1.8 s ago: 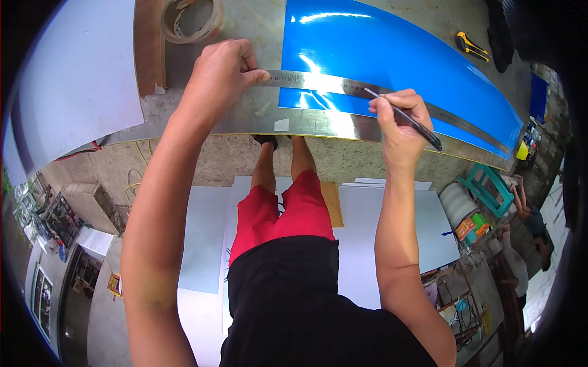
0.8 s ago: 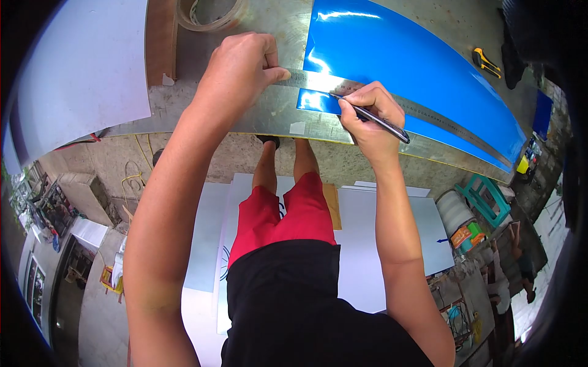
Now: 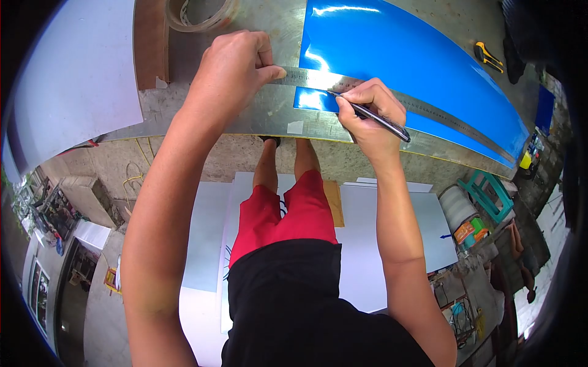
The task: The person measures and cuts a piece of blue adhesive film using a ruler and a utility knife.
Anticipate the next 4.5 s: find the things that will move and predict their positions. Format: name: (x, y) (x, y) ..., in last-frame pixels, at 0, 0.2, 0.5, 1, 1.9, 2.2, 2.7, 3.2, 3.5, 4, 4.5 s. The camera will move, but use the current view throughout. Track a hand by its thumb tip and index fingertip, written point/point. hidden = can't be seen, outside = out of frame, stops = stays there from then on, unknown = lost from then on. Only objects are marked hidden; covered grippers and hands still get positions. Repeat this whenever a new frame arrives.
black pen: (370, 114) (370, 115) (370, 115) (370, 116) (358, 109) (360, 111) (368, 111) (364, 111) stops
right hand: (337, 101)/(347, 98) (337, 100)/(347, 99) (336, 101)/(347, 100) (338, 101)/(347, 100) (322, 97)/(334, 95) (325, 98)/(336, 96) (333, 99)/(343, 97) (328, 99)/(337, 96) stops

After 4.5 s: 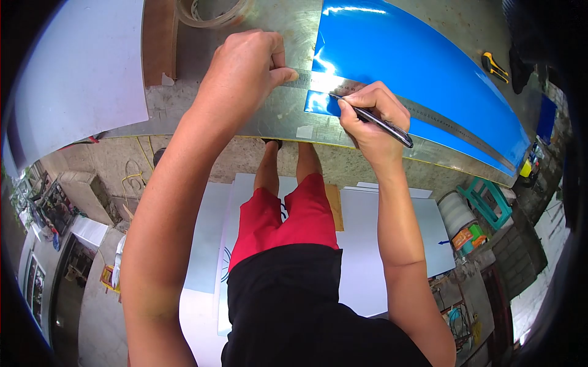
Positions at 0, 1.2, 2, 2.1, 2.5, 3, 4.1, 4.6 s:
long steel ruler: (415, 110) (410, 108) (408, 107) (408, 108) (408, 108) (434, 119) (475, 145) (474, 144)
black pen: (374, 118) (367, 117) (365, 115) (365, 116) (365, 116) (392, 114) (475, 257) (490, 214)
left hand: (285, 75)/(269, 67) (287, 74)/(271, 67) (287, 73)/(271, 66) (287, 74)/(271, 67) (286, 74)/(271, 67) (286, 74)/(271, 65) (338, 101)/(336, 81) (422, 129)/(436, 109)
right hand: (339, 104)/(348, 102) (330, 102)/(341, 100) (329, 101)/(339, 99) (329, 102)/(339, 99) (328, 101)/(339, 100) (358, 99)/(370, 98) (471, 249)/(472, 246) (489, 215)/(491, 209)

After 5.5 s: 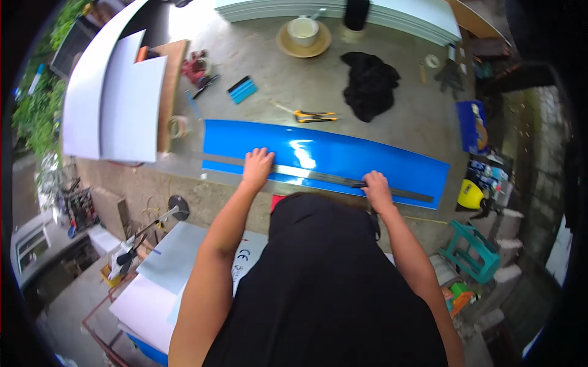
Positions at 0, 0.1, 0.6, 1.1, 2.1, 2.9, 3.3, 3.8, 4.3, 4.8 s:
long steel ruler: (311, 174) (315, 176) (323, 177) (329, 144) (312, 136) (331, 136) (359, 143) (383, 148) (386, 149) (396, 150)
black pen: (360, 185) (359, 186) (358, 179) (370, 143) (386, 178) (426, 212) (460, 173) (446, 155) stops
left hand: (269, 166)/(270, 158) (269, 165)/(271, 158) (268, 169)/(269, 163) (275, 135)/(274, 131) (294, 162)/(286, 135) (304, 160)/(295, 134) (377, 164)/(373, 145) stops
right hand: (362, 190)/(365, 182) (362, 190)/(365, 181) (366, 184)/(366, 180) (376, 149)/(376, 147) (385, 185)/(387, 180) (423, 213)/(424, 212) (457, 176)/(458, 175) (442, 162)/(446, 161) stops

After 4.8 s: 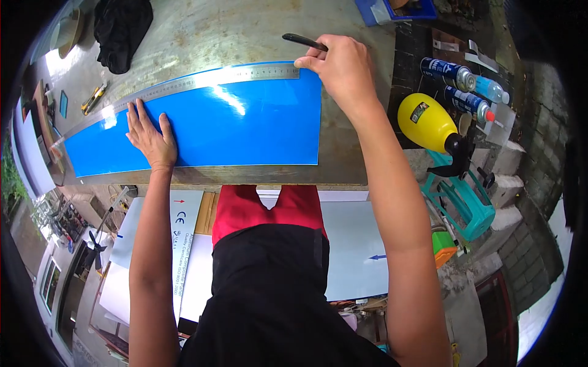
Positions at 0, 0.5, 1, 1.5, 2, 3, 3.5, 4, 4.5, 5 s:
long steel ruler: (165, 88) (158, 91) (158, 90) (159, 89) (162, 90) (141, 96) (73, 141) (107, 113) stops
black pen: (306, 42) (309, 43) (309, 44) (309, 44) (307, 44) (317, 137) (175, 206) (341, 64) (357, 61) (356, 60)
right hand: (299, 61)/(312, 60) (298, 65)/(312, 62) (299, 64)/(313, 61) (300, 64)/(313, 61) (298, 62)/(311, 61) (301, 140)/(319, 139) (170, 211)/(182, 206) (317, 75)/(327, 75) (331, 72)/(342, 76) (330, 71)/(341, 75)

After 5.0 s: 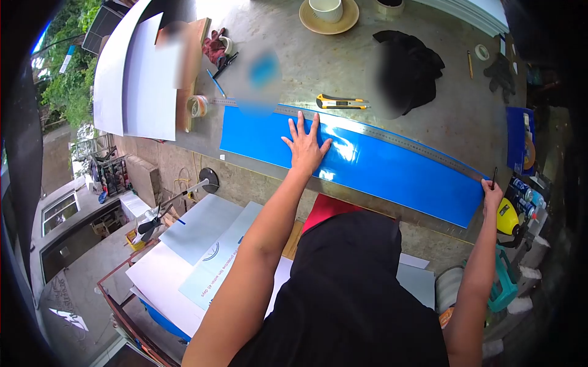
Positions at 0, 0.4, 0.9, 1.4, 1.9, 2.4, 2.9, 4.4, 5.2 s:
long steel ruler: (354, 127) (367, 129) (396, 140) (396, 140) (393, 138) (389, 137) (386, 135) (393, 138) (370, 124)
black pen: (494, 178) (493, 177) (492, 171) (488, 171) (488, 171) (488, 170) (489, 170) (489, 170) (495, 190)
right hand: (482, 179)/(484, 183) (481, 179)/(483, 183) (483, 176)/(487, 179) (482, 179)/(486, 180) (482, 179)/(486, 181) (481, 179)/(486, 180) (481, 178)/(486, 179) (481, 179)/(485, 180) (488, 192)/(491, 192)

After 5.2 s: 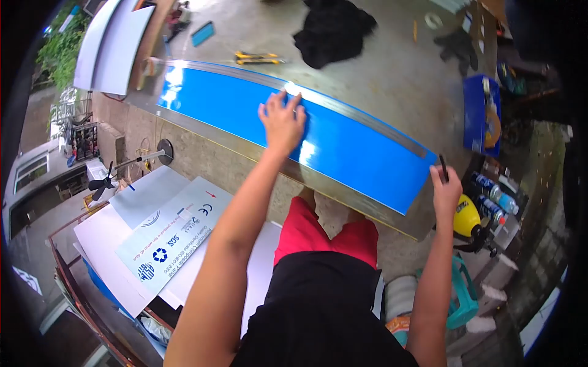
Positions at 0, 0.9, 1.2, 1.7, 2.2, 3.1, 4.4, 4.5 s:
long steel ruler: (303, 94) (265, 79) (265, 79) (265, 79) (257, 85) hidden (263, 89) (263, 89)
black pen: (444, 169) (262, 104) (214, 60) (189, 96) (176, 86) (186, 71) stops
right hand: (433, 169)/(438, 172) (254, 106)/(265, 106) (204, 61)/(213, 63) (185, 93)/(189, 97) (175, 86)/(175, 81) (184, 70)/(184, 68) stops

